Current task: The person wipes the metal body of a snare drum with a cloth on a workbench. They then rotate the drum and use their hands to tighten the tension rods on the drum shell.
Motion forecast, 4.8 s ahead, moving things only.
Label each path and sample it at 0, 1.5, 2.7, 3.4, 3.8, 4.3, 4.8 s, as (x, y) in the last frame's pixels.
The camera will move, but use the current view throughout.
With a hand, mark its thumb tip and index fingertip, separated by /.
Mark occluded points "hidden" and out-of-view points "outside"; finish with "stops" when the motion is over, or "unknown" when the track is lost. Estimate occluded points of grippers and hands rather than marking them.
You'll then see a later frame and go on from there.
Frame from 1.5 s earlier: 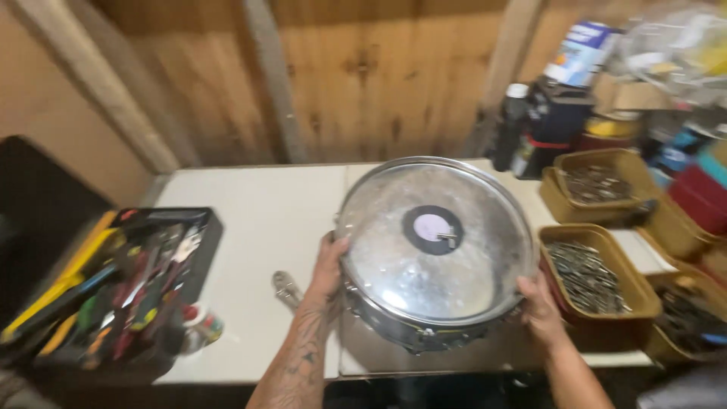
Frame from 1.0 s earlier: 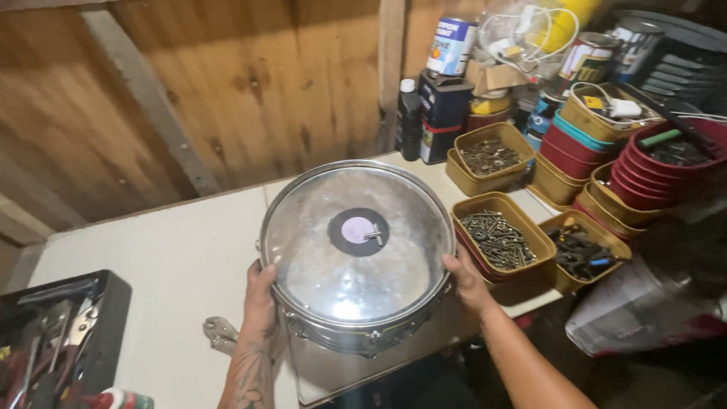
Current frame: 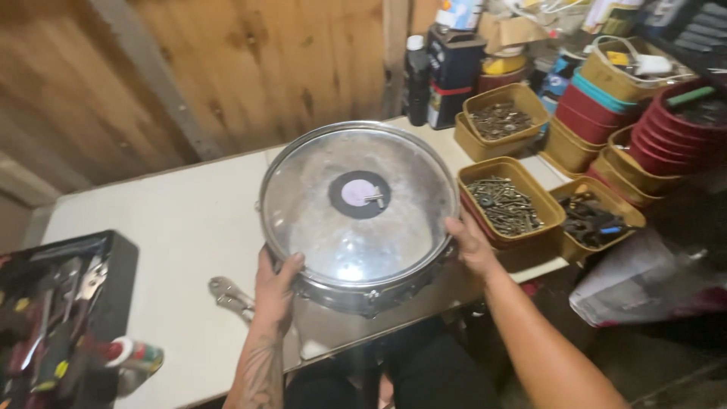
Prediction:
chrome snare drum: (359, 214) (357, 218) (358, 194) (358, 189) (369, 196) (391, 207) (380, 207)
left hand: (307, 251)/(279, 235) (273, 295)/(282, 292) (328, 311)/(314, 280) (349, 305)/(324, 270) (376, 324)/(367, 314) (420, 355)/(419, 334) (354, 324)/(343, 305)
right hand: (446, 220)/(441, 196) (441, 288)/(451, 272) (433, 255)/(439, 227) (419, 254)/(429, 237) (435, 264)/(444, 242) (457, 255)/(467, 237) (449, 252)/(462, 237)

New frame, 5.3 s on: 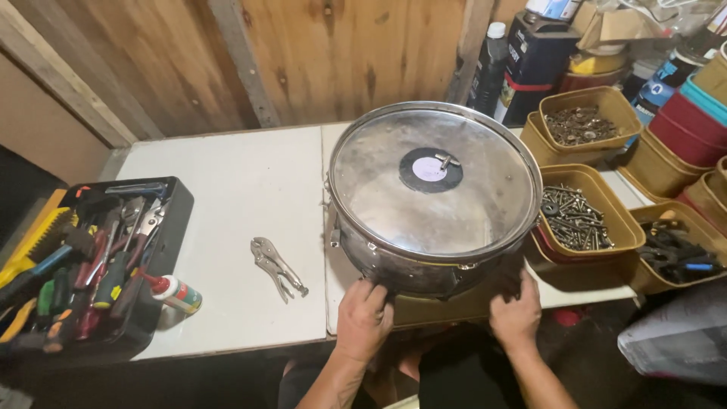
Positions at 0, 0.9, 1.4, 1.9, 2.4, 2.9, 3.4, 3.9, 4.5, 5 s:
left hand: (381, 297)/(382, 297) (367, 277)/(364, 263) (365, 276)/(358, 258) (367, 278)/(352, 258) (378, 284)/(379, 268) (383, 277)/(382, 270) (382, 275)/(377, 267) (374, 281)/(376, 268) (377, 279)/(376, 268) (381, 278)/(377, 269)
right hand: (504, 295)/(523, 267) (455, 300)/(475, 313) (461, 323)/(479, 327) (442, 330)/(455, 332) (438, 332)/(448, 329) (424, 331)/(433, 331) (391, 312)/(404, 319) (386, 310)/(385, 310) (379, 289)/(380, 283) (382, 301)/(389, 310)

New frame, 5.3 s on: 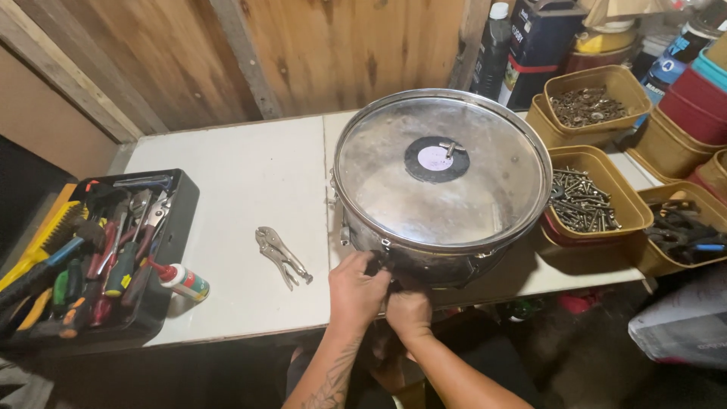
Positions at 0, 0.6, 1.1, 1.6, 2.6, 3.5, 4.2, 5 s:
left hand: (384, 267)/(381, 256) (385, 271)/(382, 261) (386, 274)/(373, 273) (383, 269)/(374, 272) (386, 265)/(376, 270) (387, 267)/(379, 265) (386, 269)/(381, 267) (386, 269)/(382, 260)
right hand: (394, 290)/(394, 297) (392, 287)/(390, 292) (388, 284)/(390, 283) (393, 292)/(394, 299) stops

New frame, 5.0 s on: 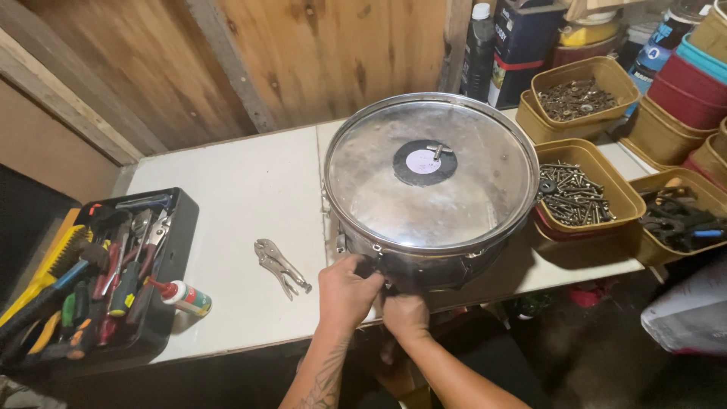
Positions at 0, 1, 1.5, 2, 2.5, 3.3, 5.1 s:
chrome snare drum: (429, 189) (429, 188) (429, 188) (432, 188) (414, 169) stops
left hand: (380, 272)/(376, 264) (379, 273)/(376, 265) (381, 273)/(376, 267) (375, 270)/(373, 259) (339, 263)/(342, 263) (336, 290)/(339, 286) unknown
right hand: (383, 294)/(395, 307) (386, 295)/(397, 310) (385, 297)/(397, 308) (391, 299)/(395, 312) (420, 308)/(429, 320) (464, 285)/(491, 293) (585, 204)/(578, 192)

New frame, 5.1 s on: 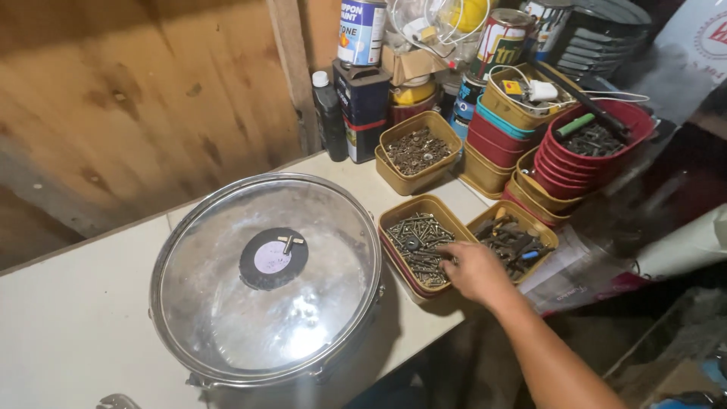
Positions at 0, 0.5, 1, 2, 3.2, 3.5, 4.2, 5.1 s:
right hand: (446, 263)/(439, 251) (415, 267)/(414, 252) (415, 264)/(415, 251) (357, 341)/(356, 330) (348, 358)/(344, 350) (342, 388)/(338, 373) (315, 384)/(330, 377) (328, 391)/(336, 386)

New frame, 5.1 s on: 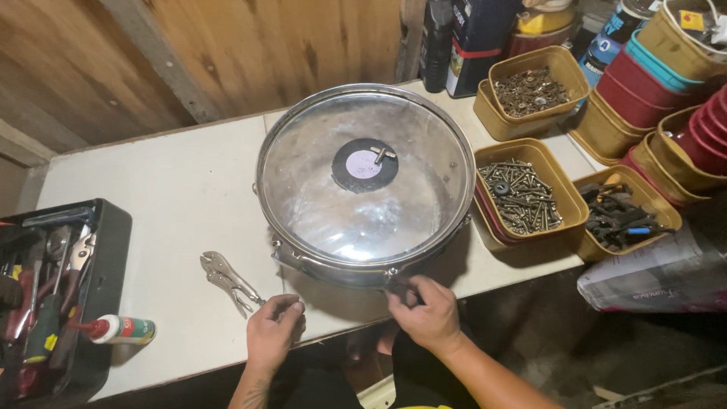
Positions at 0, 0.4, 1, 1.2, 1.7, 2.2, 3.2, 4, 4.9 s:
left hand: (299, 305)/(300, 302) (366, 298)/(358, 278) (355, 279)/(370, 262) (368, 281)/(369, 262) (372, 283)/(370, 262) (361, 284)/(367, 259) stops

